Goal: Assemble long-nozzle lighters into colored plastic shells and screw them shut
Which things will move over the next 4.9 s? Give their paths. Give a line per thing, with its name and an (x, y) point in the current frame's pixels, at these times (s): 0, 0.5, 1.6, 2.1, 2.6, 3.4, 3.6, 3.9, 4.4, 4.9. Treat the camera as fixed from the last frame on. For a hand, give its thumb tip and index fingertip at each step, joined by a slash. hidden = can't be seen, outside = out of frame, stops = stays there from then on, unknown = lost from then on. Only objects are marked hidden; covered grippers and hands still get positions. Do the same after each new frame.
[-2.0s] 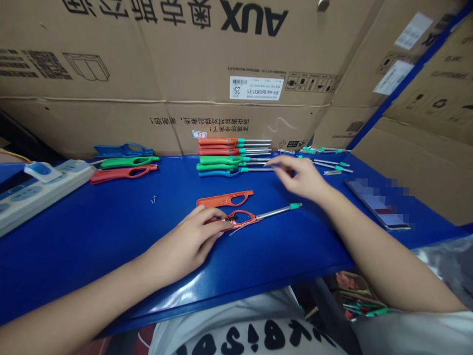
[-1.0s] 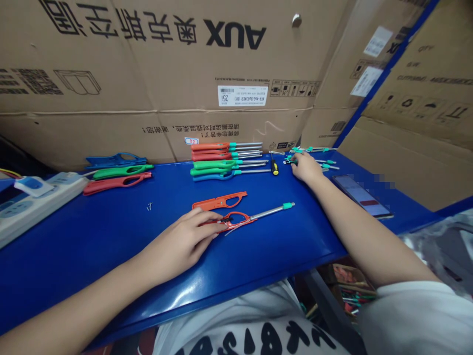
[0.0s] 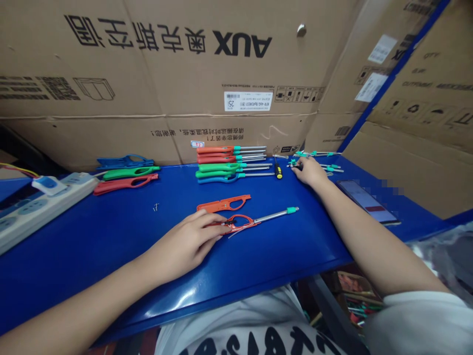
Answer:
orange lighter body with metal nozzle: (240, 224) (239, 224) (239, 223) (237, 222) (234, 221) (234, 224) (235, 224) (232, 225) (228, 226) (228, 227)
green plastic trigger: hidden (301, 166) (285, 162) (266, 191) (263, 198) (257, 202) (252, 203) (236, 217) (232, 222) (232, 222)
left hand: (219, 235)/(236, 231) (218, 235)/(236, 231) (218, 236)/(235, 231) (218, 233)/(226, 227) (220, 230)/(230, 218) (223, 232)/(229, 218) (222, 233)/(230, 221) stops
right hand: (293, 168)/(295, 167) (304, 171)/(300, 166) (280, 167)/(280, 163) (262, 189)/(263, 190) (266, 193)/(260, 196) (259, 207)/(259, 201) (254, 208)/(258, 206) (245, 216)/(244, 220) (240, 221)/(240, 224) (240, 222)/(242, 226)

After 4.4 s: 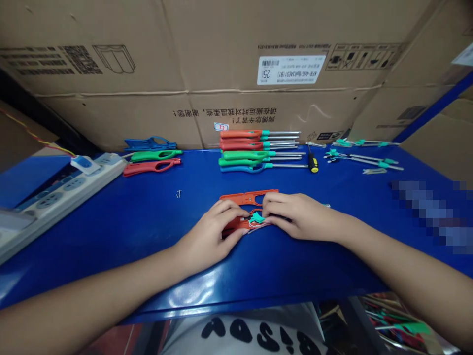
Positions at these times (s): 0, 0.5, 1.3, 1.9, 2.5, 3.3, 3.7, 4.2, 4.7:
orange lighter body with metal nozzle: (253, 223) (253, 224) (251, 224) (254, 225) (265, 222) (263, 223) (264, 221) (250, 220) (250, 220)
green plastic trigger: (256, 218) (256, 219) (255, 220) (259, 226) (262, 229) (256, 219) stops
slim silvery lighter insert: (374, 171) (374, 171) (374, 171) (374, 171) (370, 170) (366, 168) (348, 159) (235, 217) (240, 222)
left hand: (246, 228)/(252, 219) (247, 229)/(252, 220) (245, 229)/(253, 214) (241, 236)/(260, 222) (238, 231)/(262, 221) (243, 232)/(255, 221) (245, 231)/(258, 214) (247, 221)/(253, 219) (239, 219)/(245, 233)
right hand: (267, 220)/(266, 222) (268, 221)/(268, 225) (272, 225)/(269, 230) (268, 220)/(266, 226) (345, 160)/(342, 152) (354, 163)/(358, 160) (339, 165)/(336, 162) (249, 219)/(241, 208) (253, 222)/(246, 221)

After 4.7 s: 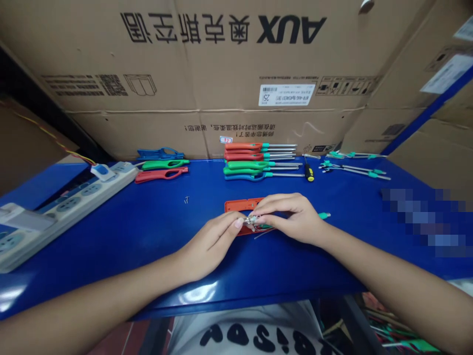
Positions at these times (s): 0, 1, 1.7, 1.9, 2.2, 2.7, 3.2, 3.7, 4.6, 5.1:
left hand: (244, 220)/(250, 234) (243, 218)/(248, 215) (245, 220)/(250, 216) (245, 220)/(250, 216) (245, 220)/(250, 217) (246, 222)/(252, 219) (246, 220)/(253, 218) (247, 222)/(254, 218) (250, 221)/(256, 217) (249, 222)/(254, 213)
right hand: (257, 222)/(251, 221) (257, 224)/(260, 224) (259, 212)/(260, 216) (260, 214)/(261, 217) (261, 217)/(260, 217) (259, 215)/(261, 218) (256, 213)/(258, 217) (254, 215)/(258, 218) (254, 212)/(261, 216) (252, 208)/(260, 214)

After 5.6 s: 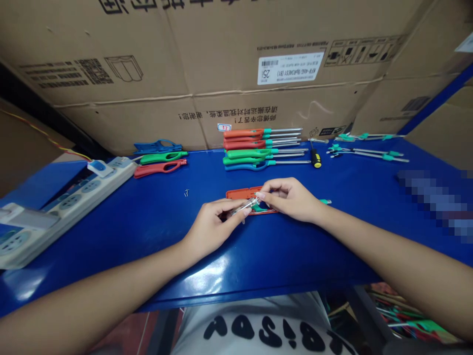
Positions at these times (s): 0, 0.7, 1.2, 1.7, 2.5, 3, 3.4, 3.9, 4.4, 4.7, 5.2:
orange shell cover half: (249, 193) (249, 193) (249, 193) (249, 193) (249, 193) (249, 193) (249, 193) (251, 193) (253, 189) (251, 200) (237, 189)
slim silvery lighter insert: (246, 205) (237, 209) (238, 213) stops
left hand: (251, 211)/(255, 203) (242, 213)/(247, 203) (241, 215)/(245, 212) (240, 215)/(247, 215) (240, 214)/(245, 215) (240, 215)/(244, 215) (241, 216)/(244, 216) (236, 218)/(240, 215) (239, 209)/(244, 192) (241, 213)/(245, 196) (224, 199)/(226, 187)
right hand: (254, 198)/(261, 202) (264, 177)/(263, 196) (264, 177)/(263, 196) (259, 194)/(255, 202) (261, 217)/(251, 214) (262, 216)/(250, 215) (261, 217)/(251, 216) (279, 191)/(270, 190) (271, 182)/(274, 184) (264, 185)/(268, 187) (275, 207)/(273, 203)

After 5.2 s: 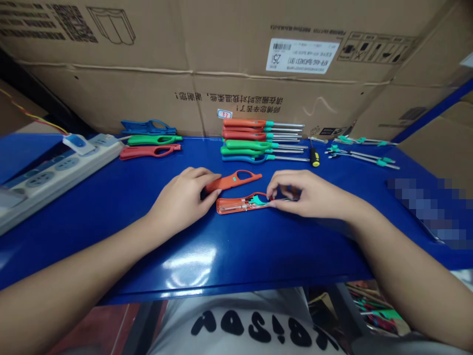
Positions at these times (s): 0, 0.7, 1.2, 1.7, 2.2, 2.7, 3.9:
left hand: (218, 190)/(222, 178) (244, 222)/(259, 208) (244, 221)/(259, 207) (245, 220)/(261, 207) (244, 221)/(258, 207) (243, 220)/(258, 208) (221, 191)/(217, 180)
right hand: (272, 202)/(270, 198) (269, 202)/(267, 203) (269, 204)/(266, 204) (271, 203)/(265, 204) (271, 202)/(263, 201) (273, 201)/(266, 204) (271, 187)/(265, 181)

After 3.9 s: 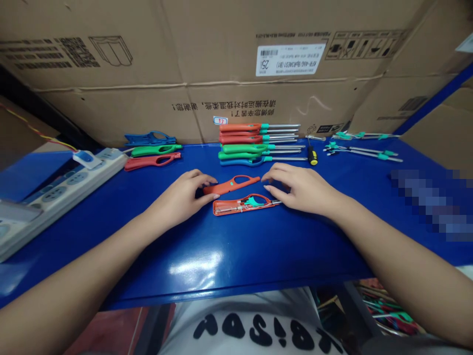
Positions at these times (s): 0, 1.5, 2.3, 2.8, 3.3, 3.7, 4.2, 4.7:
orange lighter body with metal nozzle: (248, 205) (246, 207) (247, 207) (246, 202) (245, 192) (244, 200) (245, 207) (241, 198)
orange shell cover half: (231, 184) (243, 202) (244, 203) (242, 199) (242, 189) (240, 198) (239, 209) (235, 199)
green plastic trigger: (252, 201) (254, 199) (254, 201) (252, 200) (250, 199) (249, 198) (250, 201) (247, 193)
left hand: (220, 195)/(217, 185) (234, 211)/(235, 201) (230, 214)/(232, 205) (234, 210)/(235, 201) (228, 202)/(230, 193) (236, 197)/(231, 216) (237, 201)/(235, 220) (231, 194)/(228, 216)
right hand: (269, 188)/(262, 183) (255, 210)/(251, 197) (255, 212)/(250, 198) (259, 203)/(257, 199) (263, 194)/(264, 190) (256, 207)/(248, 187) (258, 207)/(256, 205) (265, 192)/(257, 186)

